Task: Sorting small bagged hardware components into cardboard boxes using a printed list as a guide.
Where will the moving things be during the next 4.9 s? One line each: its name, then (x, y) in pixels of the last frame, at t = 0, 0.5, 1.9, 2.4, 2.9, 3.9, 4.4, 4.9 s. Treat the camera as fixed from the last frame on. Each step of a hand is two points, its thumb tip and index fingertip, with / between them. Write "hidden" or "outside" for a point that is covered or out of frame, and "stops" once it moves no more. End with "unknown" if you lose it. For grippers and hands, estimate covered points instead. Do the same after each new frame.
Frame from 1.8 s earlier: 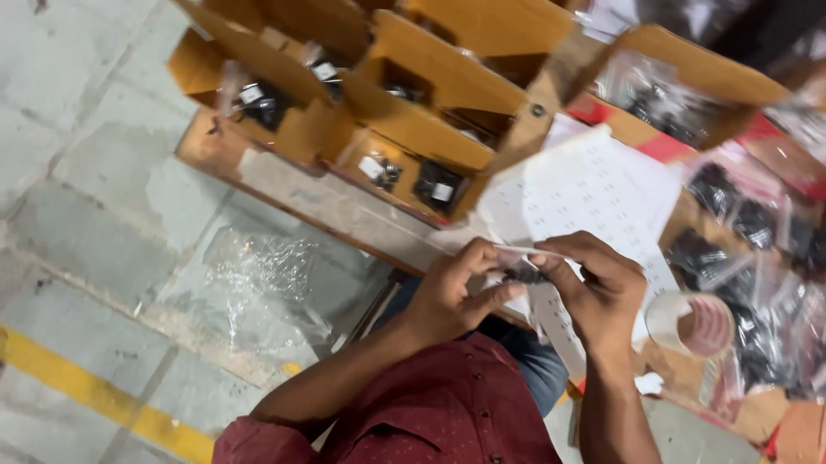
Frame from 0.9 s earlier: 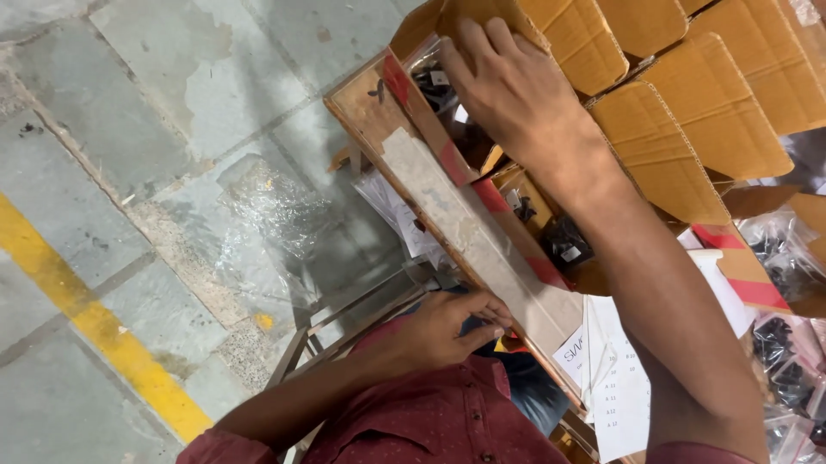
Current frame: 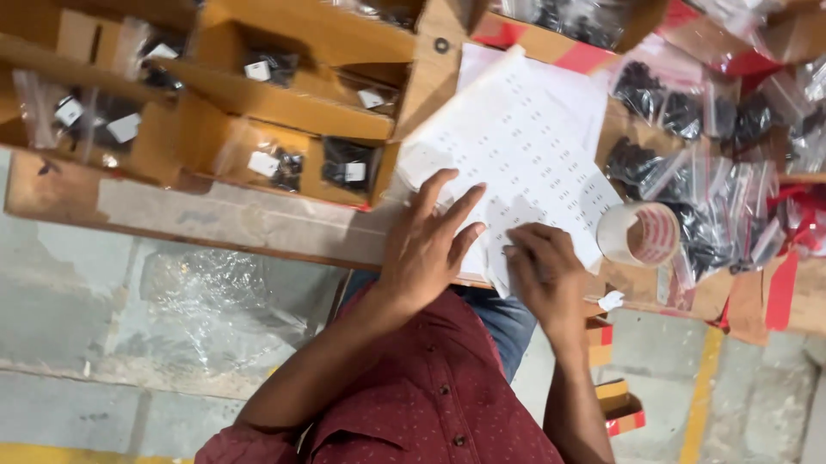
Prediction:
small white sticker: hidden hidden hidden hidden hidden (501, 255) (548, 231) (550, 228)
left hand: (480, 228)/(473, 200) (476, 232)/(463, 223) (500, 261)/(458, 205) (505, 260)/(472, 201) (508, 263)/(471, 200) (508, 269)/(472, 204) (501, 271)/(487, 226) (529, 252)/(530, 228)
right hand: (512, 251)/(514, 231) (512, 288)/(530, 246) (517, 260)/(491, 236) (509, 254)/(501, 233) (508, 256)/(498, 236) (510, 255)/(500, 240) (554, 236)/(560, 229) (555, 236)/(560, 228)

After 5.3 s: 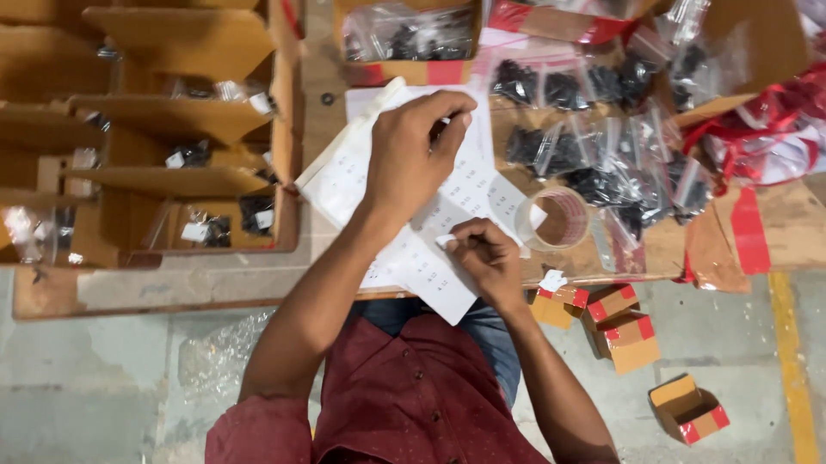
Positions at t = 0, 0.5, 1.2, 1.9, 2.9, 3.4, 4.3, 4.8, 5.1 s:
small zip bag of dark parts: hidden hidden hidden outside (420, 172) (402, 199) (139, 187) outside (13, 188)
small white sticker: (445, 241) (435, 249) (426, 248) (431, 249) (419, 220) (411, 200) (145, 184) (8, 176) (18, 184)
left hand: (465, 118)/(467, 101) (507, 83)/(533, 65) (394, 33)/(399, 21) outside (387, 159)/(405, 161) (355, 183)/(378, 190) unknown
right hand: (453, 246)/(456, 239) (440, 258)/(437, 251) (434, 256)/(433, 248) (433, 254)/(432, 247) (440, 178)/(488, 145) (421, 171)/(412, 192) (401, 204)/(397, 197) (414, 211)/(412, 209) (419, 216)/(413, 215)

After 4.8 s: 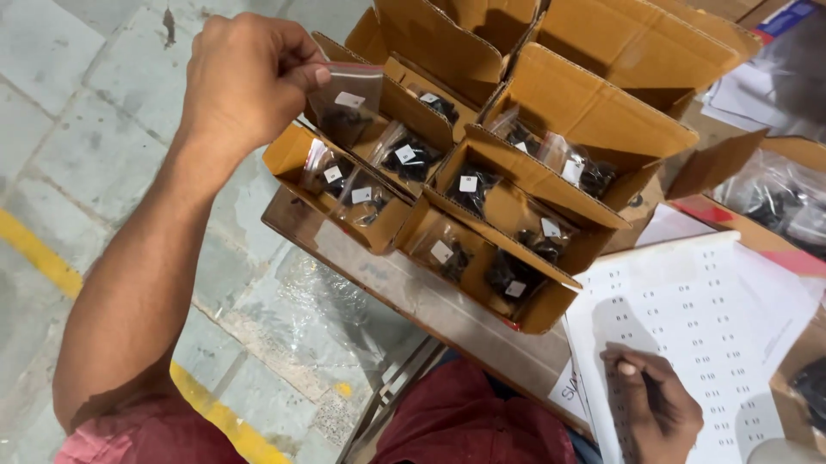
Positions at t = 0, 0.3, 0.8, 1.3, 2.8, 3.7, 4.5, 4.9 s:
small zip bag of dark parts: (346, 103) (348, 111) (362, 131) (374, 229) stops
printed white label sheet: (674, 342) (674, 342) (674, 342) (674, 342) (696, 392) (692, 403) stops
small white sticker: (350, 99) (349, 105) (362, 161) (377, 233) stops
left hand: (322, 69)/(316, 62) (322, 79)/(320, 72) (356, 105)/(343, 107) (523, 434)/(523, 415) (648, 386)/(602, 304) outside/(620, 402) outside/(619, 402) outside/(608, 398)
right hand: (623, 364)/(620, 358) (620, 369)/(614, 362) (614, 368)/(611, 359) (608, 378)/(607, 366) outside outside/(631, 461) outside outside/(633, 456)

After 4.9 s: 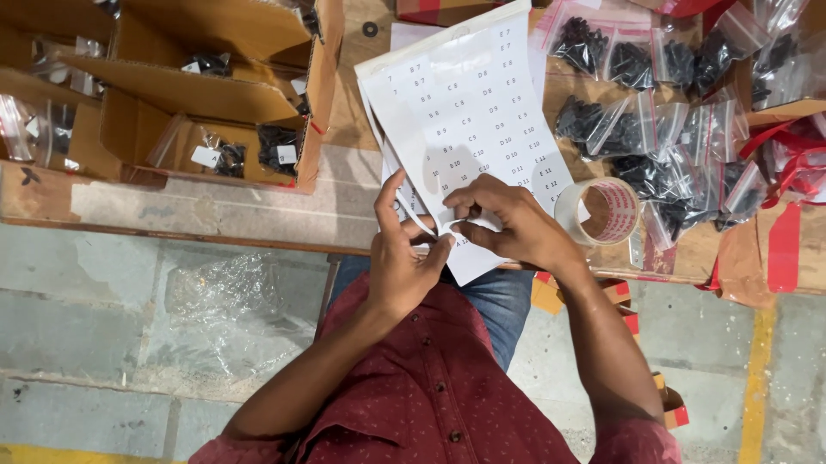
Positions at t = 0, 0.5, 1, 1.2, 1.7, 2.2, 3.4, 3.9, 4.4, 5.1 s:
small zip bag of dark parts marked A: hidden hidden hidden hidden hidden outside (7, 57) (124, 106) (108, 75) (108, 75)
printed white label sheet: (465, 139) (481, 152) stops
small white sticker: (452, 227) (481, 202) (476, 208) (476, 204) (475, 196) (481, 198) hidden hidden hidden (530, 284)
left hand: (450, 236)/(399, 173) (432, 172)/(422, 154) outside outside outside outside outside (17, 64)/(18, 59) (84, 61)/(88, 54) (479, 81)/(469, 76)
right hand: (460, 236)/(452, 210) (483, 210)/(486, 200) (481, 212)/(484, 203) (480, 211)/(481, 202) (478, 202)/(479, 195) (480, 204)/(481, 196) unknown

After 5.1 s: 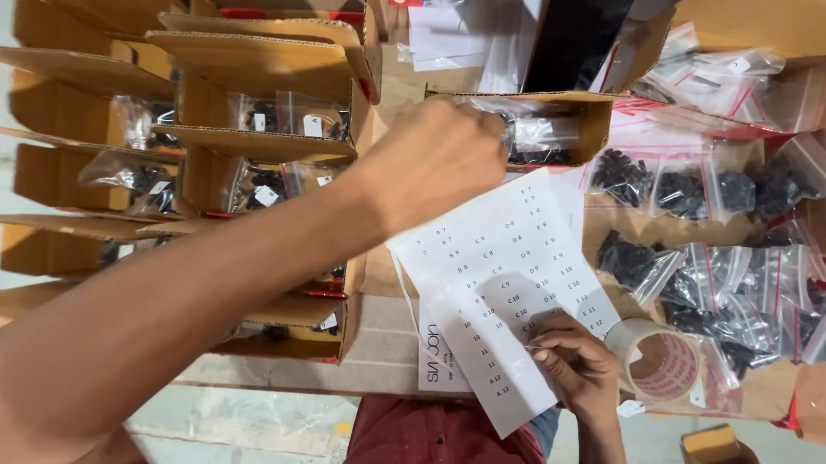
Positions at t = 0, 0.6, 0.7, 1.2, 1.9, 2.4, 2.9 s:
small zip bag of dark parts: hidden hidden (530, 127) (496, 329) (417, 389) (426, 382) (444, 379)
small white sticker: (530, 349) (543, 355) (544, 355) (531, 338) (523, 400) hidden hidden
left hand: (453, 160)/(441, 157) (480, 138)/(483, 125) (492, 140)/(494, 121) (472, 311)/(492, 291) (403, 399)/(443, 353) (395, 399)/(453, 355) (408, 381)/(453, 365)
right hand: (535, 355)/(539, 343) (542, 360)/(544, 347) (542, 358)/(544, 346) (535, 341)/(537, 334) (528, 408)/(528, 397) (446, 394)/(446, 379) (432, 387)/(454, 338)

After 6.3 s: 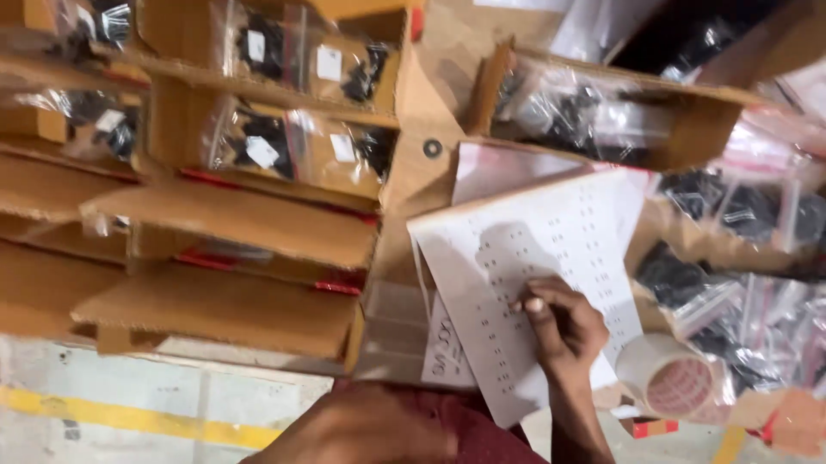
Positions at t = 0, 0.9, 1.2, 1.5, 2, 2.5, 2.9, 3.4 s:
printed white label sheet: (529, 284) (529, 284) (572, 373) (549, 355) (554, 380) (554, 399) (551, 385) (567, 422)
small white sticker: hidden hidden hidden hidden hidden outside (536, 440) (562, 409)
right hand: (535, 302)/(536, 294) (609, 413)/(616, 404) (562, 417)/(567, 411) (567, 422)/(572, 414) outside/(523, 453) outside/(518, 458) outside (570, 413)/(571, 405)

